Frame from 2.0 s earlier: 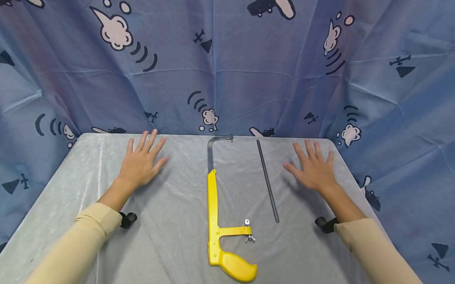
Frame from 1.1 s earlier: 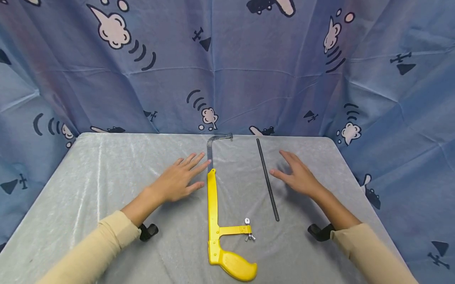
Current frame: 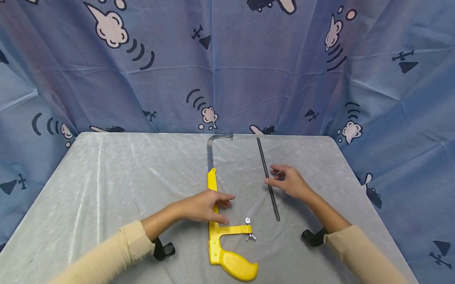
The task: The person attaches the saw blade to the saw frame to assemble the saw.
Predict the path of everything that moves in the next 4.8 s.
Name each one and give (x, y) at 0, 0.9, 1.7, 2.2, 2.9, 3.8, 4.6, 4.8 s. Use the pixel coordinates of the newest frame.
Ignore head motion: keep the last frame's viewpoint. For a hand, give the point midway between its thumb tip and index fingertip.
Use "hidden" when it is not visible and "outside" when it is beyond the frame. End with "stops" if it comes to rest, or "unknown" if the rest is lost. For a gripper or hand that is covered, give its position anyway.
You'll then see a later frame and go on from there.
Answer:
thin metal saw blade: (268, 179) (268, 179) (268, 178) (266, 178) (265, 178) (263, 176) (255, 175) (252, 175)
left hand: (240, 210) (246, 226) (245, 227) (244, 229) stops
right hand: (275, 173) (275, 180) (275, 180) (274, 180) (274, 179) (271, 178) (264, 177) (261, 177)

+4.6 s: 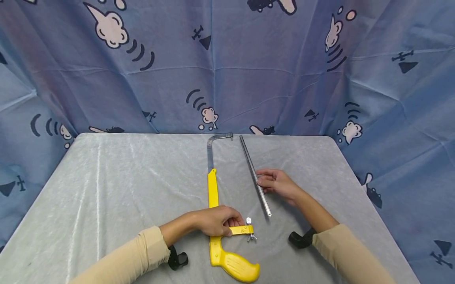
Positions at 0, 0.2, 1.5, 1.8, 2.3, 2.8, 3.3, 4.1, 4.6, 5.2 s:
thin metal saw blade: (255, 176) (253, 176) (245, 175) (244, 176) (241, 177) stops
right hand: (264, 177) (262, 177) (255, 178) (253, 179) (251, 181) (249, 182) (249, 183) (249, 184) (250, 183) (260, 196)

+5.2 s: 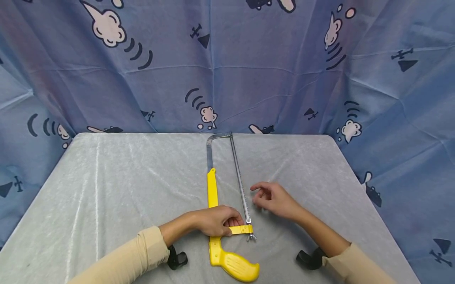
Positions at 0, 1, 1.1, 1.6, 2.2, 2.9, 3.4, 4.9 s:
right hand: (260, 195) (262, 234) (263, 237) (263, 240) stops

